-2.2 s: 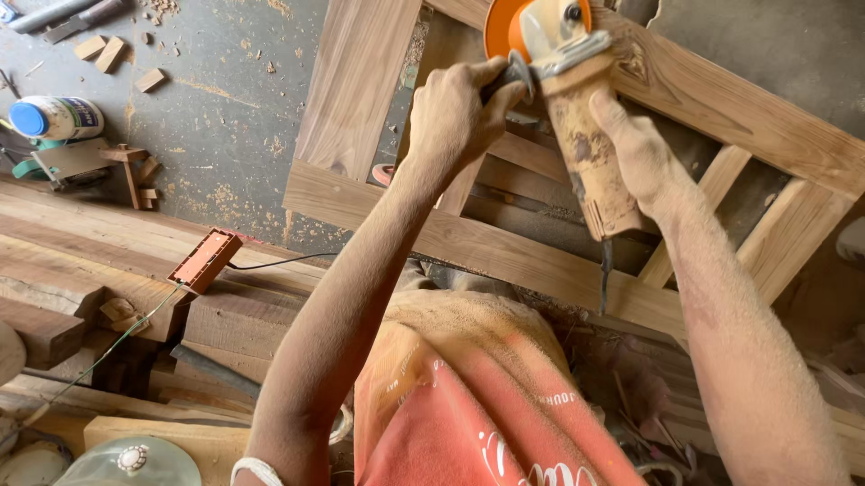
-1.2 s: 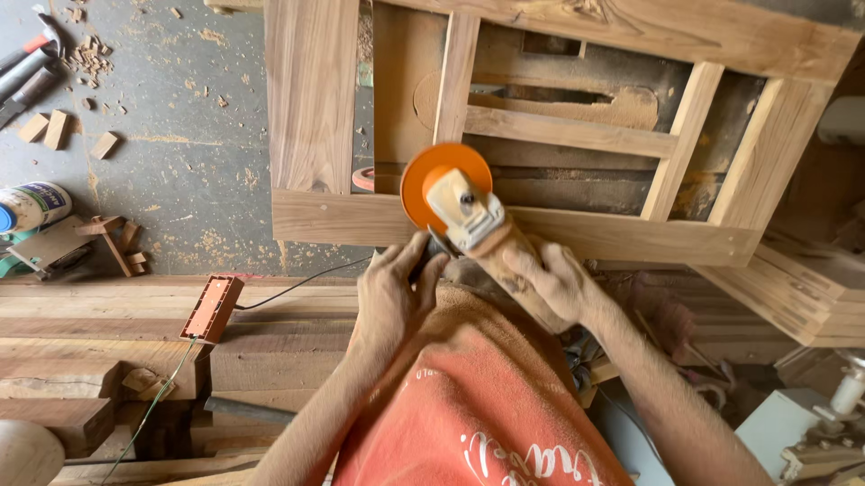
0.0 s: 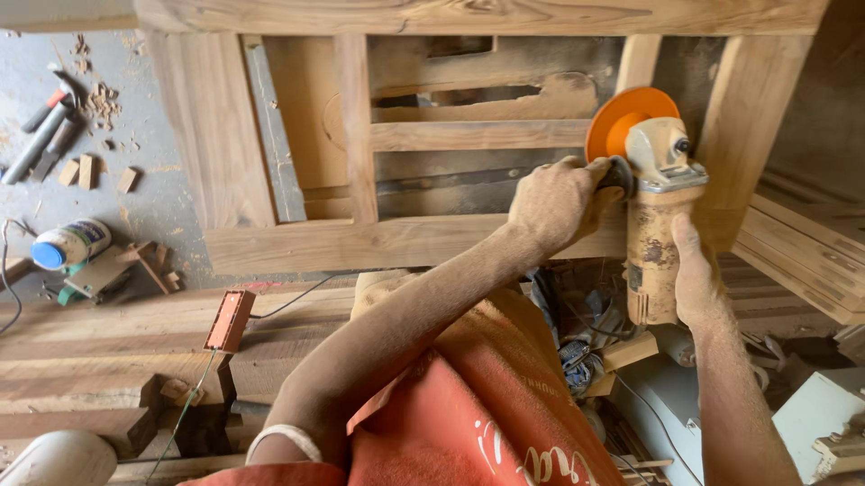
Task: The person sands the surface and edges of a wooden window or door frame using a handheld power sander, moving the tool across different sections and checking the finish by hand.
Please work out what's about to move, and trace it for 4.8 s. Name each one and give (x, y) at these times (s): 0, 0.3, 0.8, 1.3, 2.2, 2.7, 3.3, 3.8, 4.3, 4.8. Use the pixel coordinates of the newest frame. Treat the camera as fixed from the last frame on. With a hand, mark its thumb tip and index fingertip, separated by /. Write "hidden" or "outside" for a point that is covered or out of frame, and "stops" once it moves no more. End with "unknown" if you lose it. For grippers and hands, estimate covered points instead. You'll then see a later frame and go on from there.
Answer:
angle grinder sander with orange disc: (662, 203) (637, 162) (382, 22) (637, 47) (845, 88) (834, 54) (824, 173) (754, 301) (668, 306) (730, 178)
left hand: (608, 194)/(600, 166) (582, 156)/(576, 129) (325, 33)/(310, 2) (581, 34)/(567, 0) (810, 76)/(787, 53) (787, 48)/(763, 38) (793, 168)/(781, 141) (727, 298)/(711, 265) (639, 315)/(627, 284) (690, 183)/(670, 178)
right hand: (679, 214)/(639, 221) (653, 189)/(633, 194) (405, 44)/(428, 78) (660, 74)/(630, 82) outside/(818, 112) outside/(807, 104) (849, 190)/(790, 185) (766, 324)/(730, 303) (689, 325)/(659, 300) (763, 197)/(715, 215)

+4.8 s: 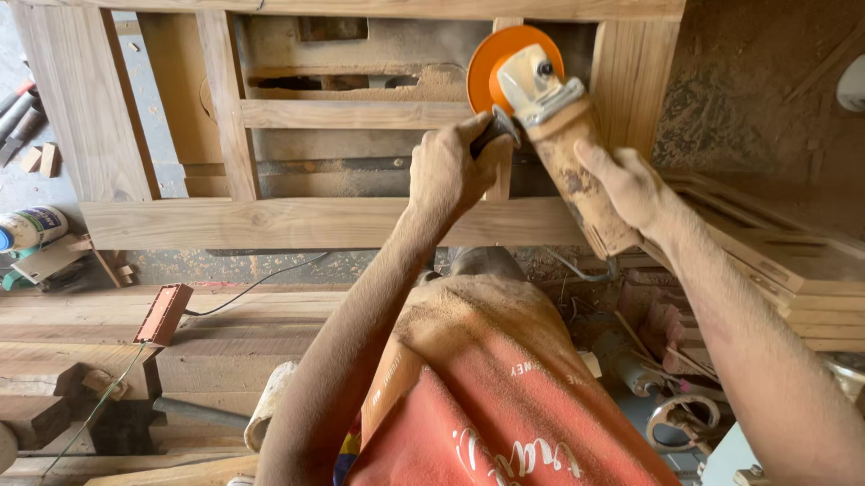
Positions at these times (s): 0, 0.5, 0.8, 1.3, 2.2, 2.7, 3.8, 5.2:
angle grinder sander with orange disc: (557, 132) outside outside (694, 12) (628, 227) (631, 14) (655, 144) (673, 143)
left hand: (507, 137)/(495, 134) outside outside outside (595, 193)/(589, 172) outside (616, 114)/(605, 98) (628, 118)/(617, 104)
right hand: (586, 150)/(569, 180) (628, 5)/(597, 62) (724, 0)/(667, 55) (737, 23)/(673, 62) (641, 240)/(602, 241) (657, 12)/(610, 47) (682, 158)/(626, 175) (707, 148)/(656, 160)

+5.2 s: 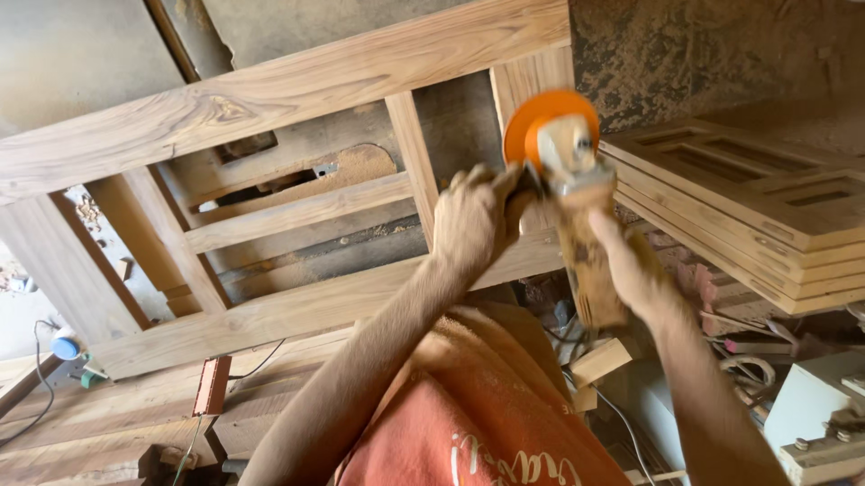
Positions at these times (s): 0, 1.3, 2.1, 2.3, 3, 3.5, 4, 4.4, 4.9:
angle grinder sander with orange disc: (581, 205) (146, 170) (546, 124) (569, 173) (574, 322) (564, 273) (557, 183) (584, 336) (461, 381)
left hand: (529, 195)/(519, 179) (95, 194)/(87, 186) (489, 99)/(484, 68) (518, 160)/(508, 128) (538, 308)/(539, 274) (521, 257)/(522, 236) (492, 171)/(486, 153) (545, 325)/(538, 300) (410, 392)/(411, 369)
right hand: (606, 215)/(582, 207) (137, 180)/(210, 204) (571, 128)/(558, 144) (590, 184)/(570, 186) (582, 342)/(560, 326) (574, 289)/(549, 310) (574, 194)/(558, 206) (597, 348)/(571, 331) (477, 396)/(472, 366)

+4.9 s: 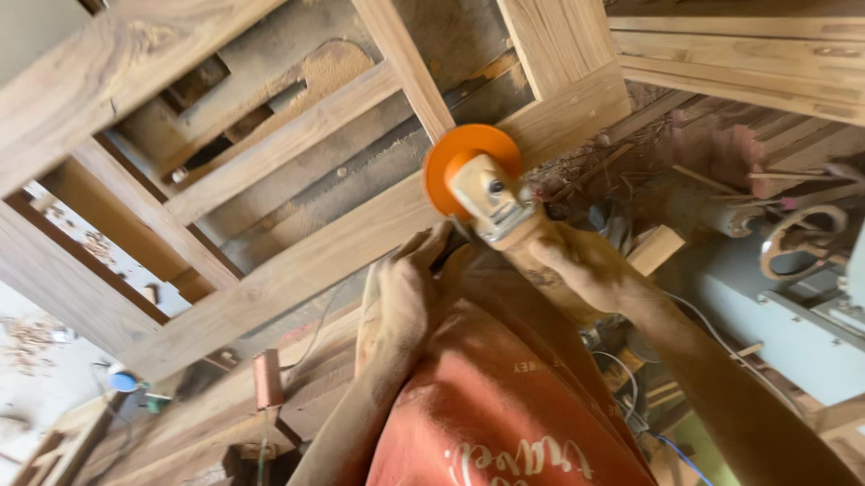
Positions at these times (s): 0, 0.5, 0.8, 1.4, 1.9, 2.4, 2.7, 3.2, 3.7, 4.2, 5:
angle grinder sander with orange disc: (516, 232) (523, 212) (679, 88) outside outside outside outside outside outside outside outside
left hand: (461, 251)/(454, 225) (474, 237)/(466, 221) (632, 81)/(612, 66) outside outside (855, 84)/(767, 72) (824, 59)/(739, 54) outside outside outside (816, 4)/outside
right hand: (540, 245)/(523, 230) (549, 231)/(535, 238) (701, 104)/(668, 160) outside outside/(709, 56) (856, 7)/outside outside outside outside outside outside

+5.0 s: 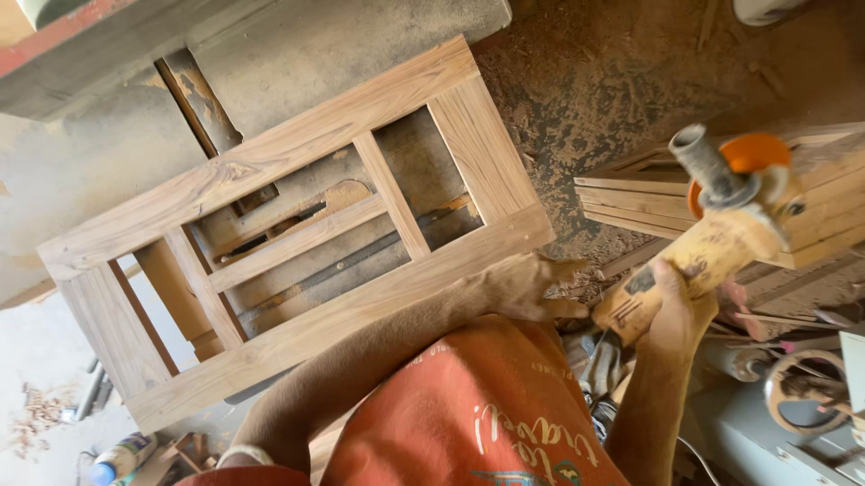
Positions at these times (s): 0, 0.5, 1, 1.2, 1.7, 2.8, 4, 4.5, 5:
angle grinder sander with orange disc: (705, 246) (746, 195) (557, 158) (524, 160) (497, 262) (677, 359) (625, 377) (553, 254) (555, 333)
left hand: (584, 309)/(583, 245) (634, 305)/(619, 250) (612, 301)/(557, 264) (581, 296)/(476, 275) (535, 391)/(462, 416) (690, 408)/(642, 414) (650, 419)/(615, 424) (570, 306)/(532, 311) (589, 369)/(559, 373)
right hand: (663, 264)/(677, 250) (709, 206)/(681, 203) (549, 211)/(546, 191) (527, 211)/(531, 193) (557, 295)/(538, 264) (712, 341)/(681, 300) (651, 376)/(643, 339) (583, 241)/(572, 218) (580, 339)/(580, 295)

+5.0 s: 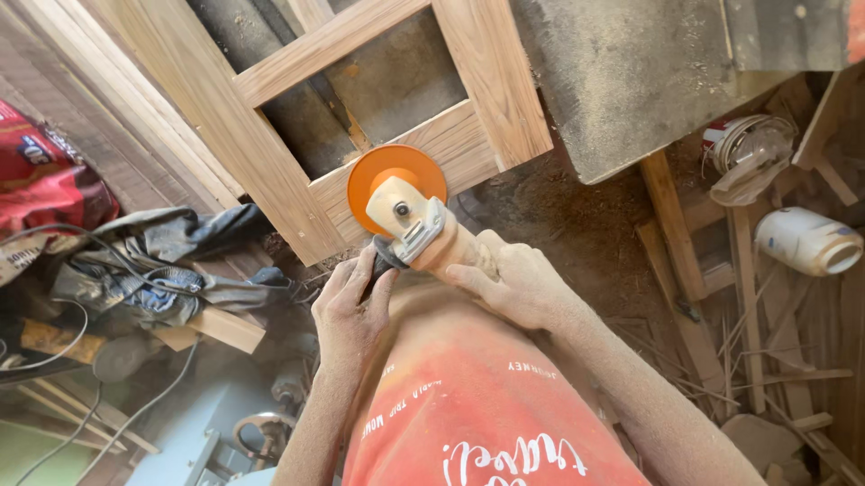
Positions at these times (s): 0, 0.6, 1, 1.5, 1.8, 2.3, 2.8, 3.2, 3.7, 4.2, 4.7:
angle grinder sander with orange disc: (430, 236) (556, 184) (510, 251) (498, 187) outside outside (531, 182) (430, 229) (362, 220) (343, 216) (352, 27)
wooden window frame: (331, 54) (331, 54) (331, 54) (331, 54) (331, 54) (331, 54) outside outside outside outside outside
left hand: (392, 272)/(373, 241) (501, 194)/(490, 156) (463, 276)/(450, 241) (369, 200)/(367, 165) (531, 178)/(507, 146) outside outside outside outside outside outside
right hand: (453, 273)/(474, 256) (570, 201)/(552, 190) (518, 270)/(528, 261) (481, 260)/(505, 223) (569, 39)/(563, 29) outside (558, 182)/(528, 193) (433, 212)/(432, 217) (352, 182)/(348, 185) (328, 170)/(330, 186) outside

